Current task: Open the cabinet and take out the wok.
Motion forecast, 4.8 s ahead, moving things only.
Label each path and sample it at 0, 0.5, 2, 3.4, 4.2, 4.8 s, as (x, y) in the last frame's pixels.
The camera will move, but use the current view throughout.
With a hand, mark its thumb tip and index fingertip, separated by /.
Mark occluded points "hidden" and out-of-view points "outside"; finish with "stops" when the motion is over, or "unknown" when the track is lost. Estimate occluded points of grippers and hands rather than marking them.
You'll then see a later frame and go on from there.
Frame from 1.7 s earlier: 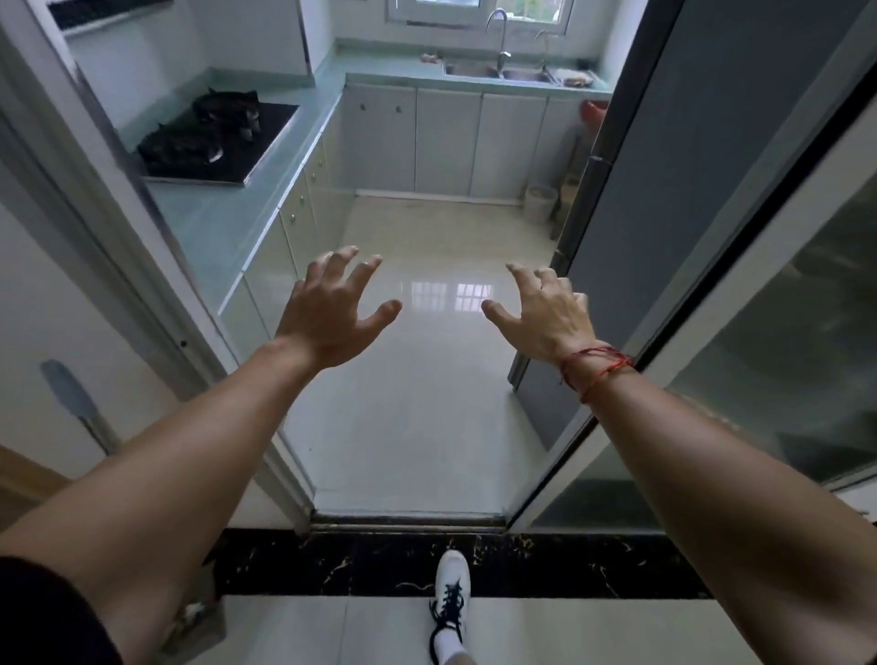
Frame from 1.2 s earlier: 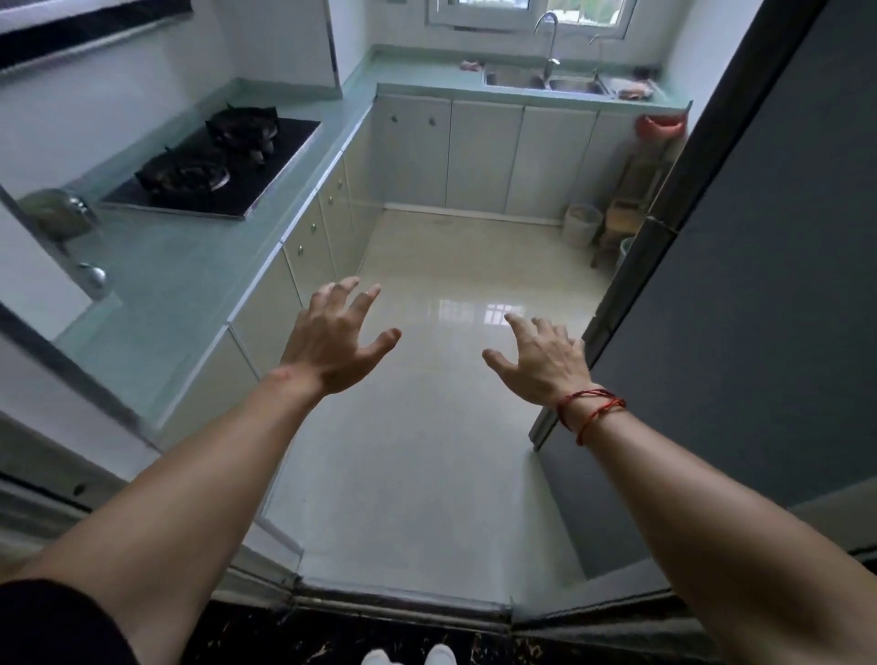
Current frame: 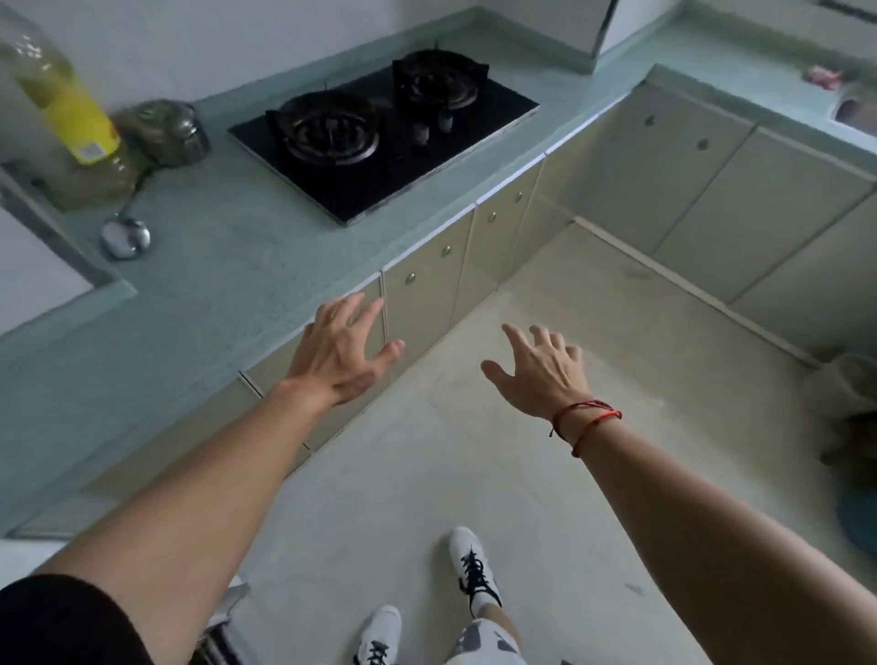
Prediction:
beige cabinet door: (326, 377) (326, 377) (347, 337) (430, 347) (460, 352) (460, 352)
left hand: (398, 341)/(376, 301) (335, 348)/(294, 336) (262, 355)/(240, 335) (271, 355)/(241, 333) (295, 381)/(255, 359) (336, 378)/(303, 374)
right hand: (485, 359)/(507, 323) (416, 330)/(418, 301) (277, 352)/(274, 343) (477, 348)/(469, 335) (417, 355)/(414, 309) (378, 367)/(375, 329)

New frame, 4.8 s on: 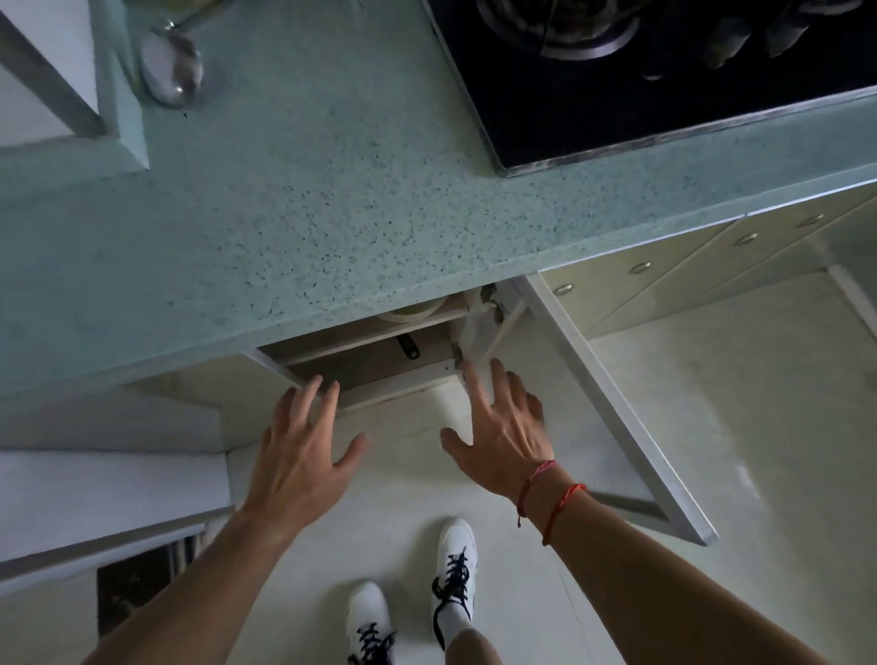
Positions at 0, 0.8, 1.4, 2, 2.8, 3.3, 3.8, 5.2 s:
black wok with long handle: (407, 344) (407, 344) (372, 327) (380, 333) (392, 369) (401, 389) (409, 419) (456, 597)
left hand: (368, 430)/(334, 383) (383, 379)/(366, 360) (387, 341)/(383, 335) (398, 338)/(391, 333) (376, 310)/(363, 297) (375, 310)/(362, 299) (379, 335)/(366, 329) (317, 369)/(295, 375)
right hand: (444, 431)/(469, 362) (398, 383)/(417, 347) (396, 344)/(402, 332) (403, 367)/(405, 366) (419, 405)/(430, 419) (440, 429)/(459, 444) (459, 469)/(475, 479) (695, 657)/outside

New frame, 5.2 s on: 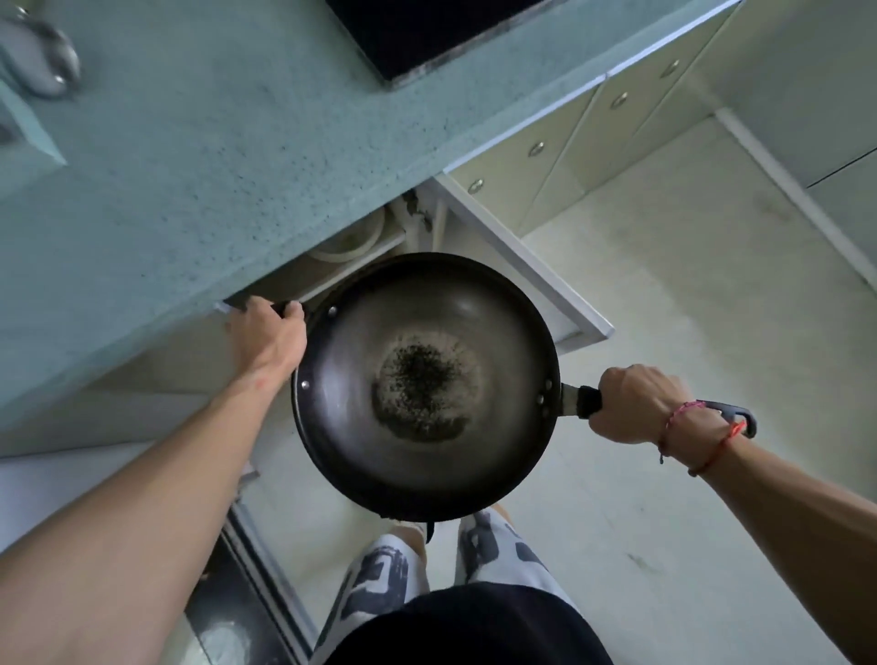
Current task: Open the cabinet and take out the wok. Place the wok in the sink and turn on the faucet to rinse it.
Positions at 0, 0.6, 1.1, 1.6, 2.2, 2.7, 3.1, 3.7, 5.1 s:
beige cabinet door: (532, 281) (532, 281) (532, 281) (532, 281) (532, 281) (475, 286) (454, 302) (405, 282) (354, 300)
black wok with long handle: (426, 387) (418, 327) (585, 261) (720, 206) (739, 127) (685, 92) (605, 88) (449, 61) (347, 74)
left hand: (288, 300)/(272, 314) (213, 225)/(197, 263) (448, 78)/(420, 121) outside (541, 220)/(523, 208) (570, 314)/(582, 288) (511, 361)/(505, 365) (355, 374)/(383, 364) (224, 312)/(220, 239)
right hand: (602, 402)/(615, 405) (633, 329)/(638, 313) (779, 356)/(808, 353) (870, 389)/outside (810, 317)/(822, 332) (739, 294)/(749, 308) (667, 288)/(686, 300) (556, 261)/(582, 265) (486, 240)/(508, 243)

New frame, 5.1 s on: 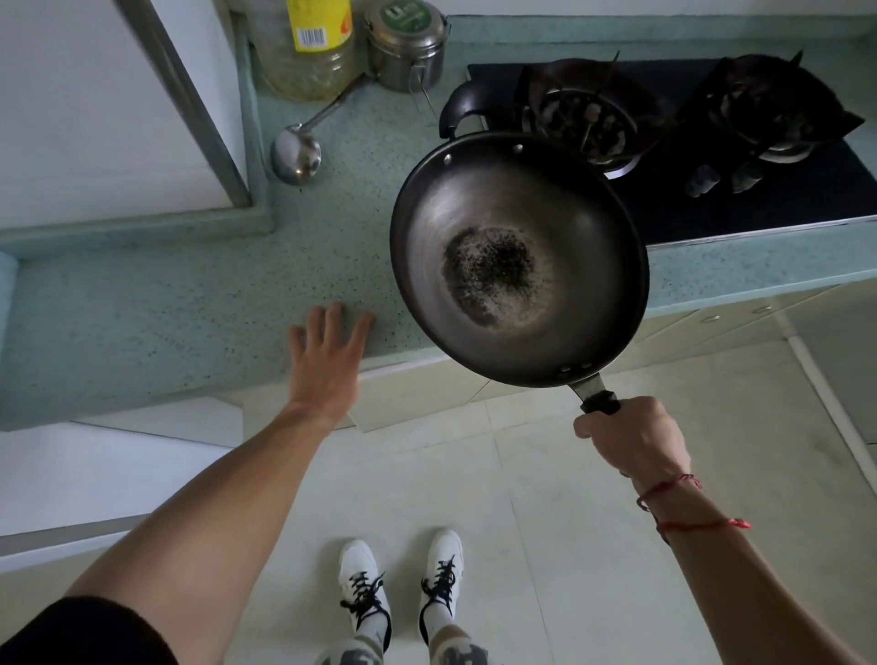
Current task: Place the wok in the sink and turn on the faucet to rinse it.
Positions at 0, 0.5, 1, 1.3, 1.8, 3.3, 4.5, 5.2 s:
black wok with long handle: (518, 259) (522, 272) (601, 285) (688, 313) (868, 418) outside outside outside
left hand: (331, 383)/(356, 325) (347, 399)/(346, 330) (422, 201)/(398, 180) (625, 94)/(581, 120) (807, 186)/(765, 213) outside outside outside
right hand: (581, 427)/(600, 438) (608, 430)/(626, 440) (710, 456)/(734, 470) (836, 501)/(850, 516) outside unknown

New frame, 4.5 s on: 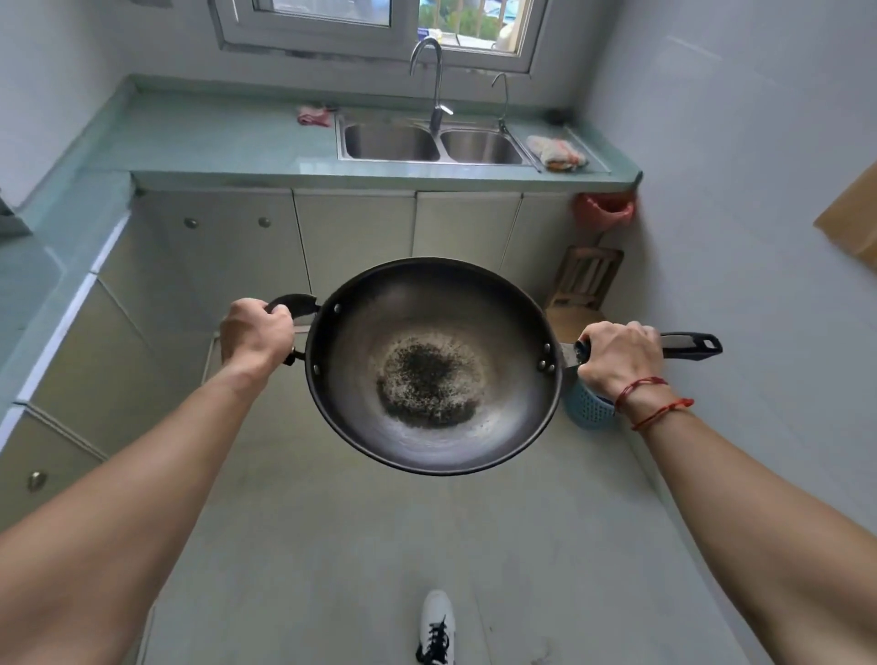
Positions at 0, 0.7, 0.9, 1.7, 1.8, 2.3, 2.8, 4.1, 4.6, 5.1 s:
black wok with long handle: (433, 366) (433, 236) (425, 219) (394, 154) (396, 151) (402, 129) (396, 133) (388, 150) stops
left hand: (275, 314)/(280, 335) (324, 187)/(332, 203) (322, 173)/(330, 188) (313, 112)/(316, 127) (318, 109)/(320, 124) (335, 89)/(338, 101) (331, 96)/(335, 107) (332, 123)/(332, 131) (333, 124)/(337, 130) (333, 111)/(324, 118)
right hand: (590, 360)/(585, 350) (539, 229)/(535, 224) (526, 212)/(522, 210) (473, 150)/(473, 148) (474, 145)/(474, 145) (469, 122)/(467, 123) (456, 121)/(454, 123) (445, 143)/(442, 138) (444, 144)/(442, 141) (436, 138)/(438, 137)

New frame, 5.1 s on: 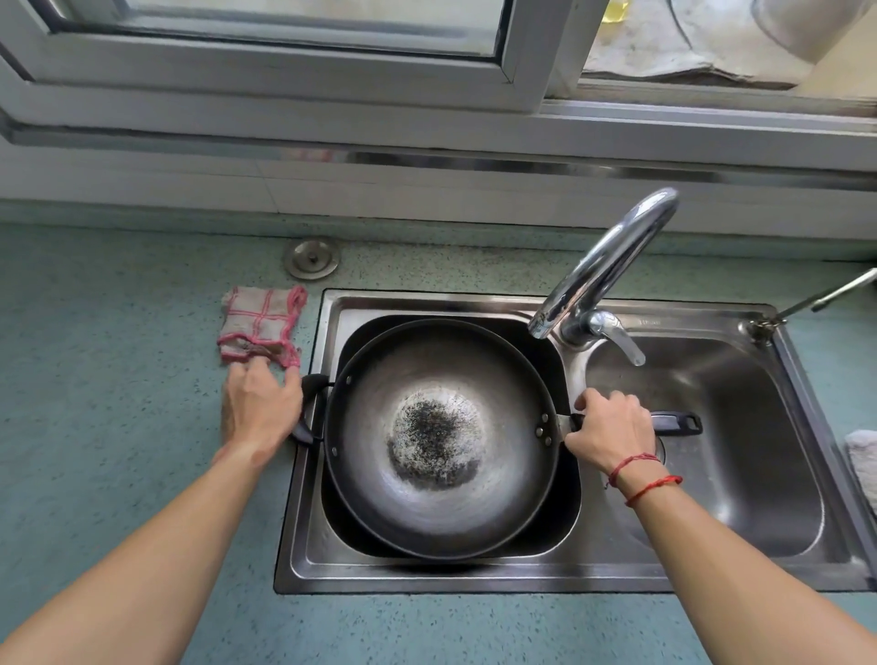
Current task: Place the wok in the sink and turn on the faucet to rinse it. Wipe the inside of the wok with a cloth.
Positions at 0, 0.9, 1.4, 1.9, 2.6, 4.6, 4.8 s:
pink and white dishcloth: (262, 325) (273, 327) (327, 309) (404, 393) (409, 408) (436, 439) (422, 420)
left hand: (289, 364)/(270, 371) (261, 321)/(246, 325) (324, 296)/(311, 299) (406, 385)/(401, 384) (408, 400)/(400, 400) (318, 373)/(292, 391) (311, 373)/(295, 390)
right hand: (577, 429)/(581, 406) (581, 384)/(596, 373) (605, 362)/(607, 363) (634, 362)/(618, 365) (632, 352)/(613, 361) (421, 465)/(415, 450) (408, 441)/(405, 419)

